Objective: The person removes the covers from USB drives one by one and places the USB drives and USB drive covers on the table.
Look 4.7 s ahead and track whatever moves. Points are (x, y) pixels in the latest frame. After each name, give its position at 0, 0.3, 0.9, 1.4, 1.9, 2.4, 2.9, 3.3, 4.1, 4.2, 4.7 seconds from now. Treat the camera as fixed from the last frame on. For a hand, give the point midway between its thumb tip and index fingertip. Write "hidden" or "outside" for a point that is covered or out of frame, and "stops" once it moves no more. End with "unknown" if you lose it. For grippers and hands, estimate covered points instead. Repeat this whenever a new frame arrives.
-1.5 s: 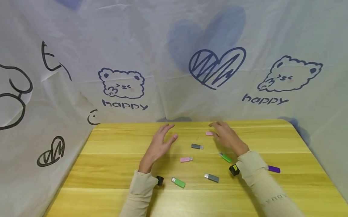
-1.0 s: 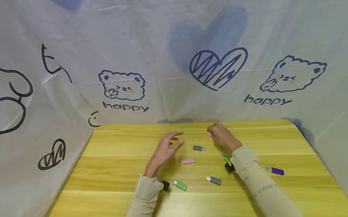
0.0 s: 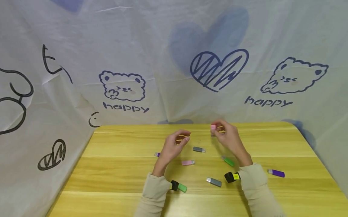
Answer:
pink USB drive: (213, 129) (213, 131) (203, 136) (195, 137) (196, 139) (197, 139) (197, 139) (202, 137) (211, 132) stops
clear USB cover: hidden (211, 137) (198, 134) (191, 133) (192, 135) (193, 135) (193, 135) (182, 133) stops
left hand: (188, 134) (189, 135) (190, 135) (189, 132) (190, 134) (190, 134) (188, 133) (180, 130) stops
right hand: (208, 127) (208, 128) (202, 133) (196, 136) (194, 136) (195, 138) (196, 138) (201, 135) (208, 130) stops

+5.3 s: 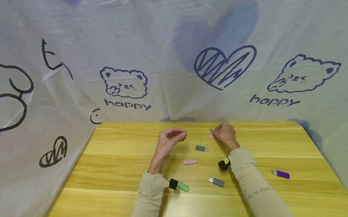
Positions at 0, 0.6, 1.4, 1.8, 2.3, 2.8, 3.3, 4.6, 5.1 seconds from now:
clear USB cover: (186, 133) (189, 136) (198, 136) (205, 135) stops
green USB drive: (232, 161) (232, 161) (232, 161) (232, 161) (232, 161) (232, 161) (232, 161) (229, 158) (223, 146)
clear USB cover: (227, 157) (227, 157) (227, 157) (227, 157) (227, 157) (227, 157) (227, 157) (225, 156) (219, 145)
left hand: (184, 132) (186, 134) (195, 134) (201, 132) (203, 133) (201, 130) (193, 131) (192, 135) (195, 137)
right hand: (210, 131) (218, 131) (226, 136) (228, 137) (232, 138) (232, 139) (228, 143) (224, 157) (219, 144)

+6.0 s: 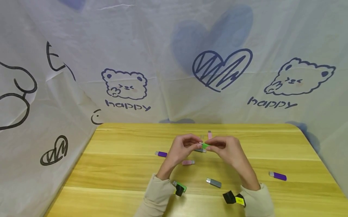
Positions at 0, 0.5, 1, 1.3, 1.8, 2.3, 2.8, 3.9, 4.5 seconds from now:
green USB drive: (206, 146) (205, 146) (214, 146) (215, 146) (229, 136) stops
clear USB cover: (201, 144) (201, 145) (194, 141) (197, 142) (195, 143) (196, 143) (195, 143) (202, 148) (220, 136)
left hand: (200, 142) (199, 142) (194, 140) (195, 141) (194, 141) (194, 142) (193, 142) (200, 144) (218, 134)
right hand: (203, 143) (203, 144) (211, 144) (213, 143) (225, 133) (224, 131) (223, 134) (233, 142) (254, 143)

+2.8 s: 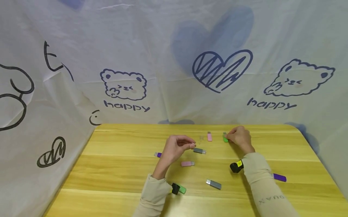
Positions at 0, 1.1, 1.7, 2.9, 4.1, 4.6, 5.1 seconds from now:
clear USB cover: (195, 145) (202, 149) (220, 137) stops
purple USB drive: (279, 177) (279, 177) (279, 177) (279, 177) (278, 175) (268, 157) (242, 149)
clear USB cover: (272, 175) (272, 175) (272, 175) (272, 175) (272, 173) (262, 155) (236, 146)
left hand: (193, 143) (200, 145) (217, 135) (215, 132) (193, 139) (195, 139) (200, 140)
right hand: (223, 135) (233, 143) (254, 144) (264, 150) (270, 171) (258, 155) (235, 145)

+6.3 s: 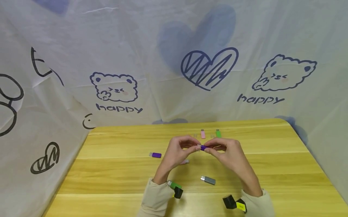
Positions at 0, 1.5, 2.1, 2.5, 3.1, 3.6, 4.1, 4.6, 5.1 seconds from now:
purple USB drive: (203, 148) (236, 136) (234, 133) stops
clear USB cover: (198, 146) (185, 141) (186, 142) (187, 142) (200, 138) (226, 133) (227, 136) stops
left hand: (198, 145) (184, 139) (184, 140) (186, 141) (198, 138) (222, 130) (225, 134) (226, 130) (200, 123)
right hand: (202, 146) (231, 132) (230, 129) (230, 131) (235, 133) (248, 135) (257, 136) (256, 136) (238, 134)

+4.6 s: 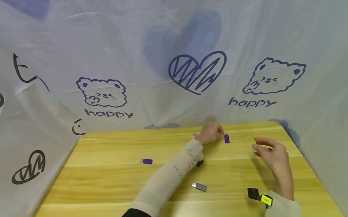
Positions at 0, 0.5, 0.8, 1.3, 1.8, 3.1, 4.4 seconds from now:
gray USB drive: (200, 187) (200, 187) (200, 187) (200, 187) (199, 186) (182, 150) (187, 148)
clear USB cover: (194, 184) (194, 184) (194, 184) (194, 184) (193, 184) (178, 149) (157, 143)
left hand: (219, 134) (190, 127) (175, 135) (162, 137) (159, 137) (172, 144) (157, 143)
right hand: (248, 140) (229, 139) (215, 144) (197, 154) (191, 176) (180, 148) (187, 147)

